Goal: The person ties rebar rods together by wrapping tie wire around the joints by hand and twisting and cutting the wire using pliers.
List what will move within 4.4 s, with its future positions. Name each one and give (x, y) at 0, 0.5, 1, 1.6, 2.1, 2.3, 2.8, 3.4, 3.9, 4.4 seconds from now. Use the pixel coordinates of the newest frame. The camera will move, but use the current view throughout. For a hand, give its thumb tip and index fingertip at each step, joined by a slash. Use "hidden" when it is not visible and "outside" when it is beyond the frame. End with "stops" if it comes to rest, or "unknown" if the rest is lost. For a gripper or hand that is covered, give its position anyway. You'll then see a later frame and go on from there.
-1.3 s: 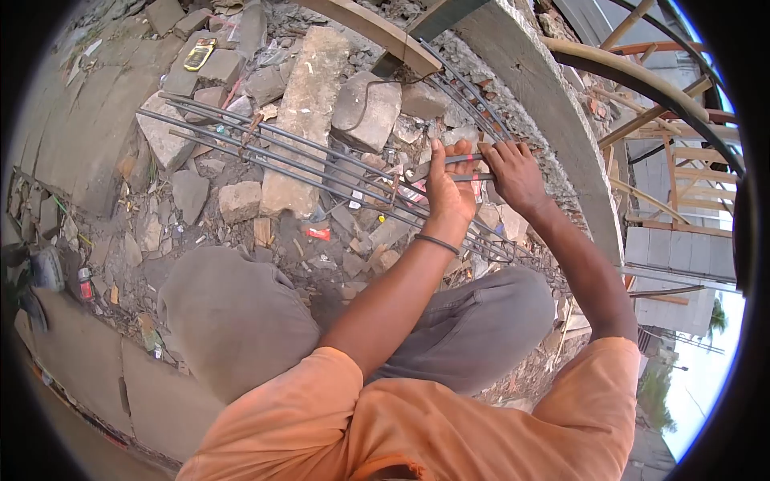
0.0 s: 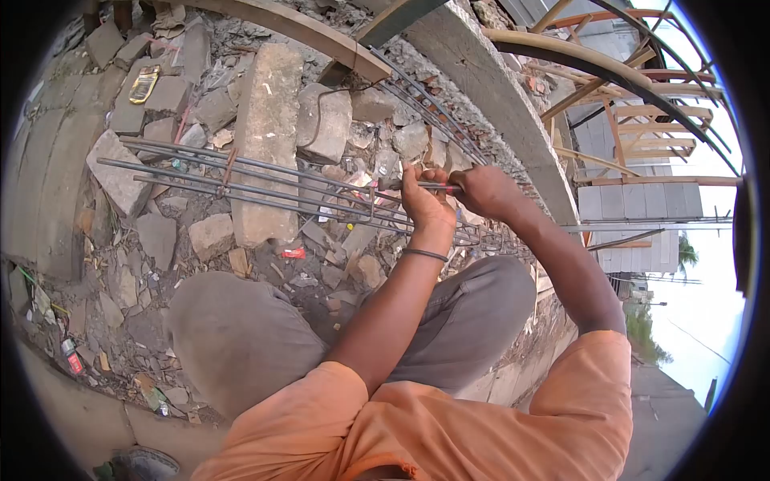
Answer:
metal pliers with red-banded handles: (423, 186) (426, 187) (436, 195) (434, 204) (440, 169) (431, 195) (435, 193) (459, 195) (455, 208) (451, 221)
thin piece of tie wire: hidden hidden hidden hidden hidden hidden (448, 212) (448, 218) (387, 184) (380, 171)
left hand: (399, 165)/(419, 174) (404, 161)/(421, 166) (400, 163)/(416, 168) (399, 168)/(418, 178) (425, 176)/(432, 173) (436, 200)/(445, 203) (435, 203)/(450, 207) (431, 194)/(438, 202) (383, 190)/(377, 182) (381, 161)/(374, 165)
right hand: (458, 201)/(461, 191) (464, 201)/(458, 166) (454, 205)/(465, 205) (449, 223)/(460, 226) (454, 185)/(462, 191) (448, 209)/(455, 211) (453, 211)/(452, 204) (460, 221)/(460, 223) (452, 278)/(440, 279) (457, 243)/(451, 242)

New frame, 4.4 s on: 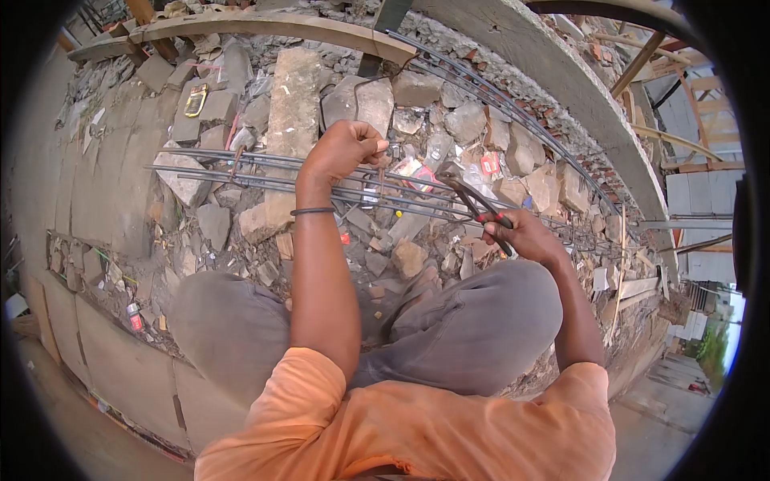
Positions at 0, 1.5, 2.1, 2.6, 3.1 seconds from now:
metal pliers with red-banded handles: (473, 202) (446, 178) (556, 273) (496, 283) (492, 290)
thin piece of tie wire: (385, 152) (359, 113) (378, 111) (402, 128) hidden
left hand: (384, 140)/(380, 146) (353, 105)/(358, 116) (375, 102)/(377, 111) (405, 112)/(400, 121) (397, 64)/(383, 70)
right hand: (487, 229)/(485, 229) (463, 183)/(487, 203) (534, 294)/(522, 285) (475, 299)/(478, 301) (542, 284)/(540, 283)

